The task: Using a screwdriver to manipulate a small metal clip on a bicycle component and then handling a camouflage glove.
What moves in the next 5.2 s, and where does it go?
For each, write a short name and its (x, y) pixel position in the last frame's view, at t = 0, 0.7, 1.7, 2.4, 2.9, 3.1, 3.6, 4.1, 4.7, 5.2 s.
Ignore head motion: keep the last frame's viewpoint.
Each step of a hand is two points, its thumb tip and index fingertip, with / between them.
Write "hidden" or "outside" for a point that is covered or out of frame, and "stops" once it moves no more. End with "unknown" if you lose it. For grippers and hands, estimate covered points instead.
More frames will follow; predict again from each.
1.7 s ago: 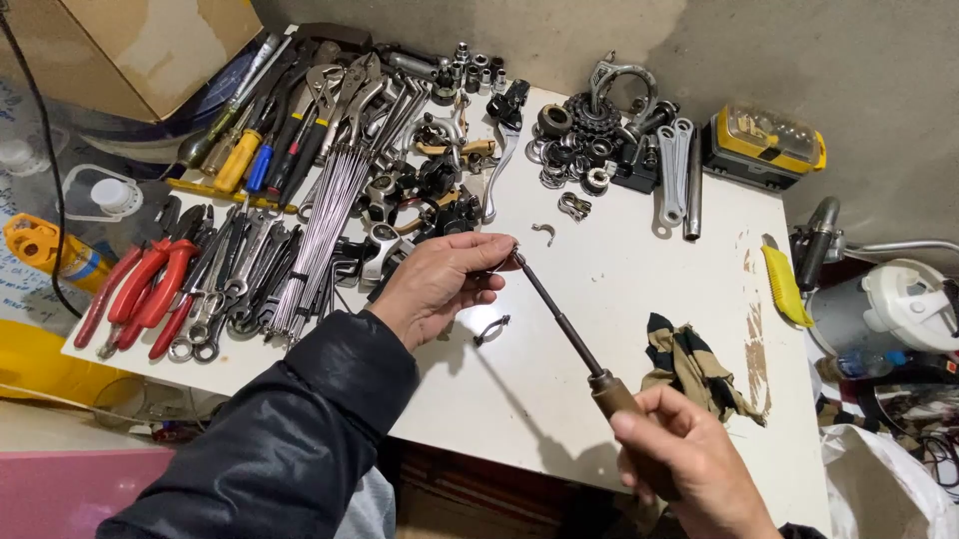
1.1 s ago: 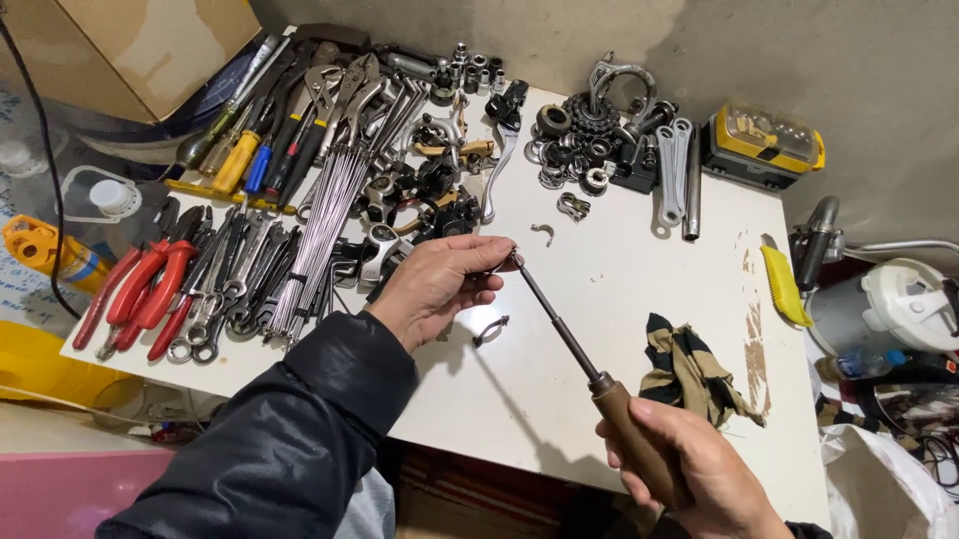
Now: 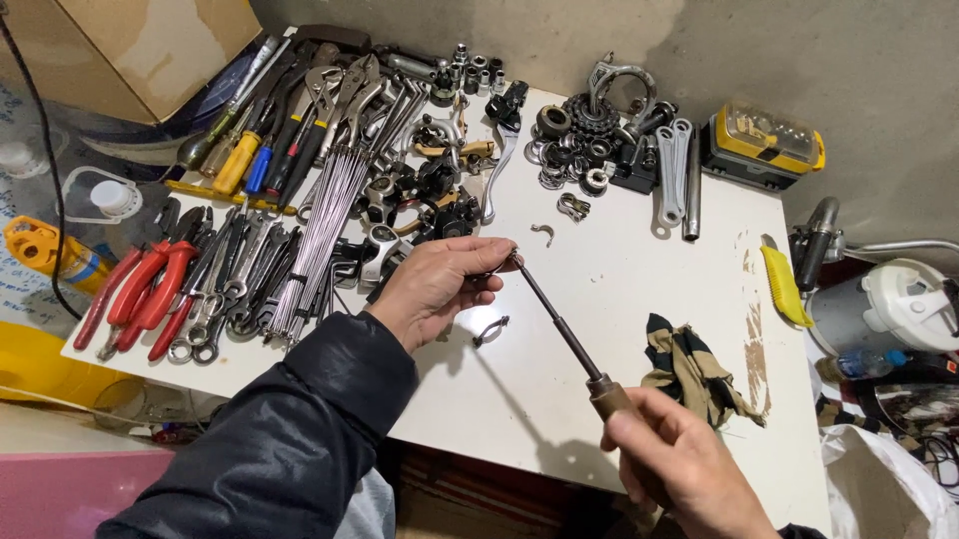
wooden-handled screwdriver: (599, 385) (599, 383) (598, 387) (602, 389) (605, 386) (603, 385) (605, 391) (620, 378) (668, 318) (638, 330)
small silver metal clamp clip: (502, 264) (501, 263) (503, 266) (504, 267) (505, 265) (505, 265) (508, 265) (491, 259) (594, 344) (593, 389)
left hand: (508, 249)/(514, 247) (508, 249)/(515, 248) (509, 251)/(516, 251) (509, 252)/(516, 251) (511, 248)/(522, 247) (512, 250)/(518, 248) (512, 252)/(524, 249) (486, 230)/(503, 241) (586, 320)/(588, 327) (594, 384)/(597, 395)
right hand: (608, 420)/(606, 430) (614, 417)/(614, 439) (608, 429)/(625, 437) (624, 419)/(604, 433) (629, 411)/(604, 435) (621, 412)/(622, 445) (633, 411)/(597, 430) (625, 419)/(621, 423) (606, 353)/(615, 342) (601, 395)/(624, 370)

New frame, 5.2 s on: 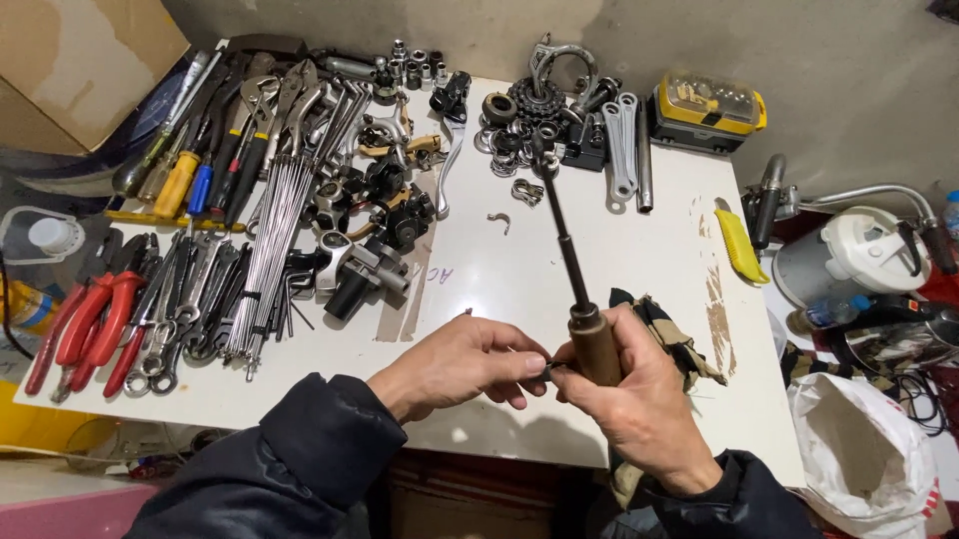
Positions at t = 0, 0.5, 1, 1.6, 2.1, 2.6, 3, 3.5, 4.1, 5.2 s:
wooden-handled screwdriver: (583, 305) (577, 314) (566, 350) (567, 351) (569, 350) (572, 350) (571, 369) (572, 352) (562, 365) (562, 369)
small silver metal clamp clip: (545, 368) (498, 297) (460, 252) (458, 252) (459, 251) (449, 258) (451, 260) (446, 257) stops
left hand: (544, 363)/(550, 374) (489, 291)/(503, 284) (451, 254)/(455, 228) (456, 258)/(459, 231) (454, 259)/(459, 232) (452, 256)/(456, 240) (448, 261)/(458, 245) (442, 255)/(449, 241) stops
right hand: (553, 373)/(573, 346) (575, 359)/(573, 333) (580, 397)/(585, 354) (576, 400)/(590, 350) (578, 396)/(590, 347) (585, 394)/(601, 344) (602, 406)/(579, 378) (588, 392)/(593, 354) (590, 389)/(580, 403) (585, 405)/(597, 418)

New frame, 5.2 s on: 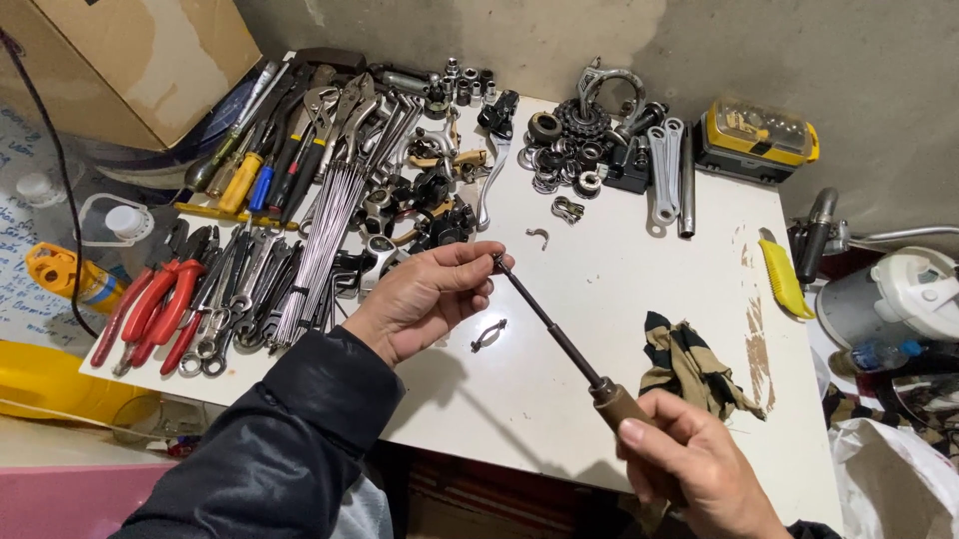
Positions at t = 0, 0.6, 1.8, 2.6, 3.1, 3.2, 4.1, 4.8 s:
wooden-handled screwdriver: (601, 389) (598, 389) (603, 389) (605, 407) (605, 395) (612, 386) (576, 372) (556, 364)
small silver metal clamp clip: (491, 268) (491, 267) (494, 274) (494, 280) (479, 260) (471, 265) (518, 282) (519, 272)
left hand: (489, 265)/(501, 250) (487, 264)/(495, 249) (490, 272)/(508, 259) (490, 281)/(510, 268) (485, 257)/(497, 240) (475, 243)/(491, 237) (519, 279)/(522, 283) (525, 253)/(519, 268)
right hand: (623, 427)/(635, 442) (611, 432)/(615, 438) (613, 435)/(612, 414) (626, 417)/(621, 452) (629, 398)/(594, 422) (631, 396)/(609, 418) (576, 401)/(592, 382) (563, 400)/(564, 359)

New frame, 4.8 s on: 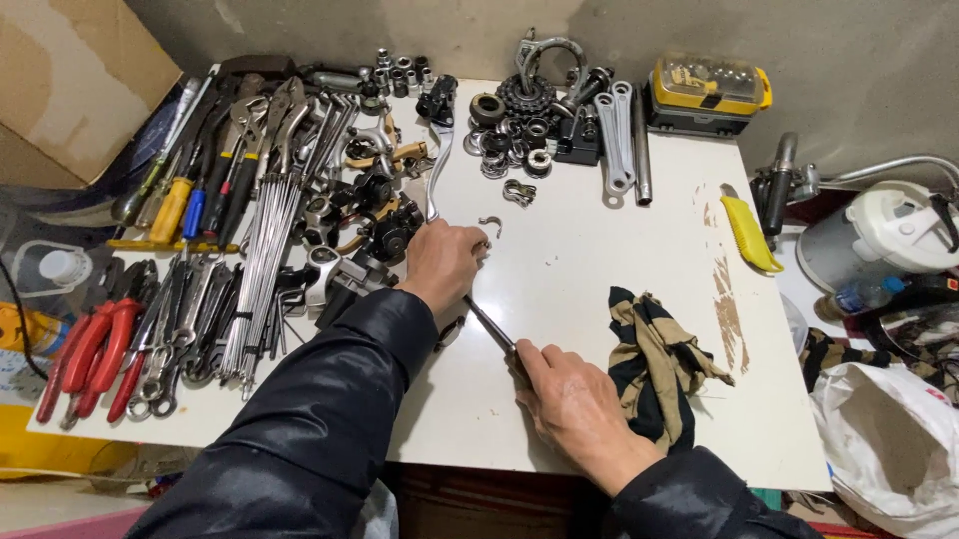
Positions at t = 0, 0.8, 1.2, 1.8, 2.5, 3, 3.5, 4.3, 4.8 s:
wooden-handled screwdriver: (514, 355) (519, 345) (516, 348) (519, 357) (509, 383) (513, 378) (516, 387) (538, 407) (542, 388)
small metal clamp clip with screws: (450, 332) (450, 332) (456, 327) (402, 318) (393, 290) (404, 290) (406, 287) (419, 308) (417, 306)
left hand: (472, 243)/(468, 260) (467, 289)/(455, 284) (454, 337)/(449, 326) (415, 322)/(406, 308) (396, 291)/(401, 262) (411, 296)/(418, 268) (417, 292)/(418, 265) (423, 291)/(431, 295) (426, 286)/(432, 289)
right hand: (525, 391)/(520, 349) (526, 406)/(523, 344) (530, 411)/(523, 346) (545, 413)/(540, 357) (524, 424)/(516, 390) (528, 417)/(520, 387) (539, 408)/(513, 404) (561, 431)/(526, 416) (548, 438)/(558, 369)

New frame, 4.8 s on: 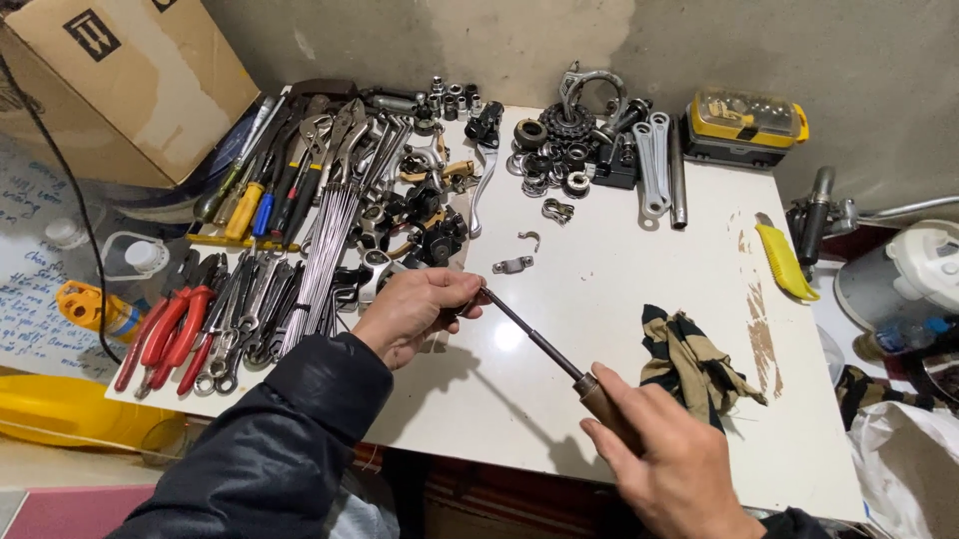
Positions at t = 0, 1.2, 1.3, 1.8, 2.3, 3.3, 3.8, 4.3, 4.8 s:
small metal clamp clip with screws: (466, 304) (463, 288) (462, 303) (465, 286) (465, 277) (455, 305) (461, 287) (461, 283) (456, 282)
left hand: (479, 284)/(483, 287) (468, 270)/(480, 273) (472, 285)/(473, 293) (469, 267)/(481, 266) (467, 261)/(478, 256) (465, 282)/(469, 291) (473, 268)/(479, 273) (468, 263)/(480, 263) (462, 257)/(472, 258)
right hand: (586, 430)/(599, 366) (598, 419)/(582, 372) (596, 414)/(597, 363) (592, 433)/(578, 394) (629, 405)/(601, 365) (591, 423)/(590, 372) (612, 393)/(580, 384) (618, 394)/(577, 390) (618, 407)/(583, 372)

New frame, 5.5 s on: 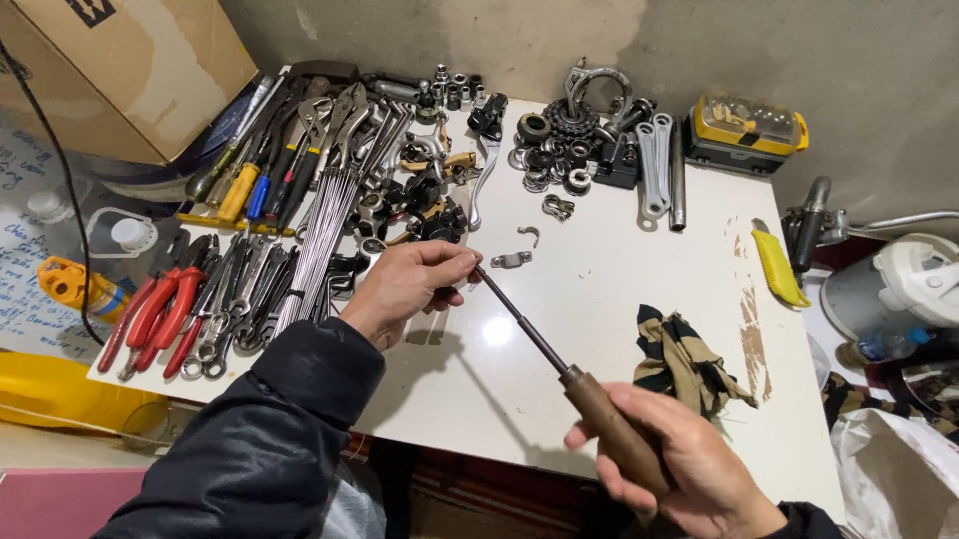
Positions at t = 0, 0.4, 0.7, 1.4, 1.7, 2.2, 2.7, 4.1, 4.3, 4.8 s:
wooden-handled screwdriver: (571, 377) (575, 377) (576, 378) (587, 366) (611, 349) (627, 299) (585, 310) (582, 371) stops
small metal clamp clip with screws: (462, 279) (463, 286) (464, 280) (467, 278) (467, 277) (571, 331) (555, 379) (478, 263) stops
left hand: (472, 259)/(480, 266) (475, 263)/(480, 271) (475, 259)/(484, 262) (475, 280)/(482, 261) (467, 256)/(476, 247) (568, 322)/(569, 313) (564, 365)/(560, 368) (481, 251)/(493, 244) stops
right hand: (611, 386)/(570, 395) (604, 406)/(588, 376) (610, 413)/(586, 370) (605, 419)/(613, 361) (588, 413)/(612, 409) (585, 336)/(578, 323) (567, 382)/(583, 349) (589, 410)/(584, 390) (587, 414)/(584, 392) (593, 416)/(580, 402)

